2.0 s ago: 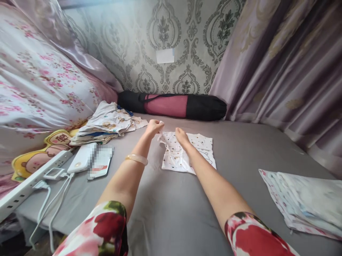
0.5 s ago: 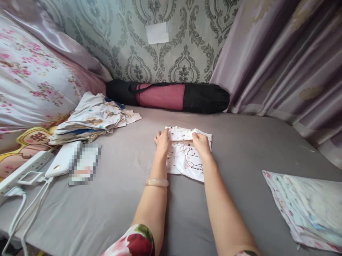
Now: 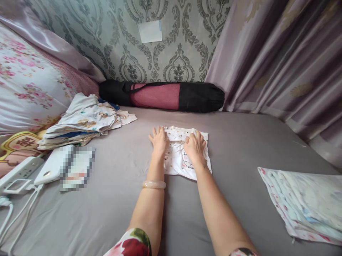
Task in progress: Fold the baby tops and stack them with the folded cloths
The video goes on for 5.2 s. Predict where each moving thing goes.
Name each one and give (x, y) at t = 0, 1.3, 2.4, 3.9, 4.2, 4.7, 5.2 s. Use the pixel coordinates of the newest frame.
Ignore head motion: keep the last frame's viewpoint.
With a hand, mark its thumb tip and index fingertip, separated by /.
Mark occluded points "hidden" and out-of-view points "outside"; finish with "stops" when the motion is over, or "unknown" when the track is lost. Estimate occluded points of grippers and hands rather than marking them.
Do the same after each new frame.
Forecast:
white patterned baby top: (183, 152) (180, 152) (184, 150) (183, 156) (183, 152) (182, 154) (184, 181)
left hand: (166, 134)/(166, 127) (174, 134)/(170, 131) unknown
right hand: (188, 137)/(188, 134) (183, 139)/(185, 133) (188, 144)/(193, 135) (209, 183)/(199, 183) (203, 174)/(196, 170) (206, 175)/(188, 165) (229, 219)/(197, 203)

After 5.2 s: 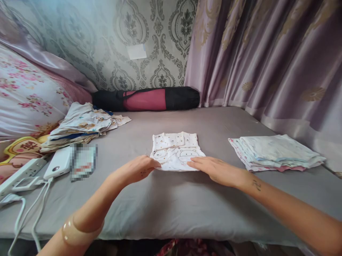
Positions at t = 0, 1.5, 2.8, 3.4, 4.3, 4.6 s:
white patterned baby top: (176, 151) (177, 143) stops
right hand: (210, 166)/(188, 163) (194, 134)/(195, 135) (191, 132)/(193, 131) (174, 143)/(171, 136) stops

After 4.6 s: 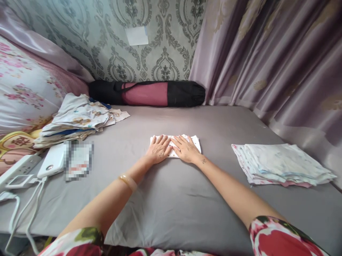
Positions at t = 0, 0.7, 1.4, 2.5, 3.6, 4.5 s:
left hand: (171, 147)/(170, 139) (170, 147)/(168, 138) (162, 145)/(161, 137) (161, 146)/(162, 139) (149, 137)/(151, 132) (154, 141)/(157, 134)
right hand: (174, 147)/(171, 139) (176, 146)/(178, 136) (182, 145)/(185, 136) (170, 145)/(173, 137) (154, 144)/(156, 136) (157, 143)/(157, 135)

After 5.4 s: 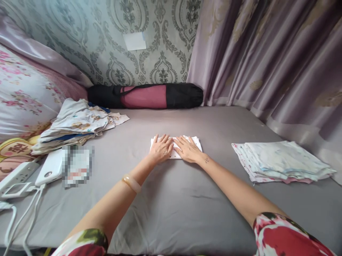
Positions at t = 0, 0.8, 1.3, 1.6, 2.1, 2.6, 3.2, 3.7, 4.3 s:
white patterned baby top: (176, 147) (175, 147) (174, 148) (175, 148) (175, 148) (176, 147) (176, 128) (177, 142) (174, 149)
left hand: (172, 145)/(173, 140) (169, 144)/(170, 138) (167, 143)/(166, 136) (164, 141)/(163, 137) (162, 141)/(160, 138) (161, 139)/(158, 138) (154, 120)/(157, 118) (151, 145)/(158, 145) (151, 156)/(160, 153)
right hand: (176, 147)/(174, 139) (182, 146)/(181, 138) (182, 145)/(183, 137) (185, 143)/(186, 136) (189, 140)/(187, 137) (190, 140)/(189, 137) (196, 124)/(193, 122) (201, 145)/(194, 146) (198, 153)/(189, 154)

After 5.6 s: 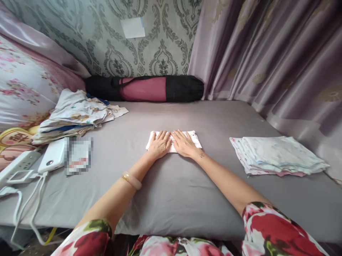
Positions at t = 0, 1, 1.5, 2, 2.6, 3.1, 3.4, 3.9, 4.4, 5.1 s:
left hand: (171, 140)/(170, 133) (169, 140)/(168, 133) (160, 140)/(161, 133) (155, 139)/(158, 133) (147, 136)/(152, 130) (146, 136)/(150, 130) (147, 135)/(150, 130) (149, 133)/(153, 131) (161, 142)/(164, 134) (162, 143)/(163, 135)
right hand: (175, 140)/(171, 133) (176, 141)/(174, 133) (185, 139)/(186, 132) (172, 140)/(171, 131) (163, 140)/(163, 132) (157, 140)/(159, 133) (153, 140)/(154, 132) (152, 140)/(152, 131) (164, 141)/(163, 133) (175, 140)/(175, 133)

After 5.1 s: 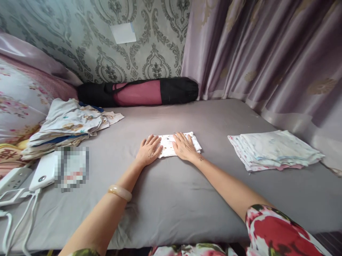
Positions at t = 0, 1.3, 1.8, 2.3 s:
white patterned baby top: (173, 145) (172, 146) (218, 138) (278, 137)
right hand: (174, 142)/(173, 135) (197, 145)/(198, 148) (246, 138)/(245, 139) (314, 135)/(312, 134)

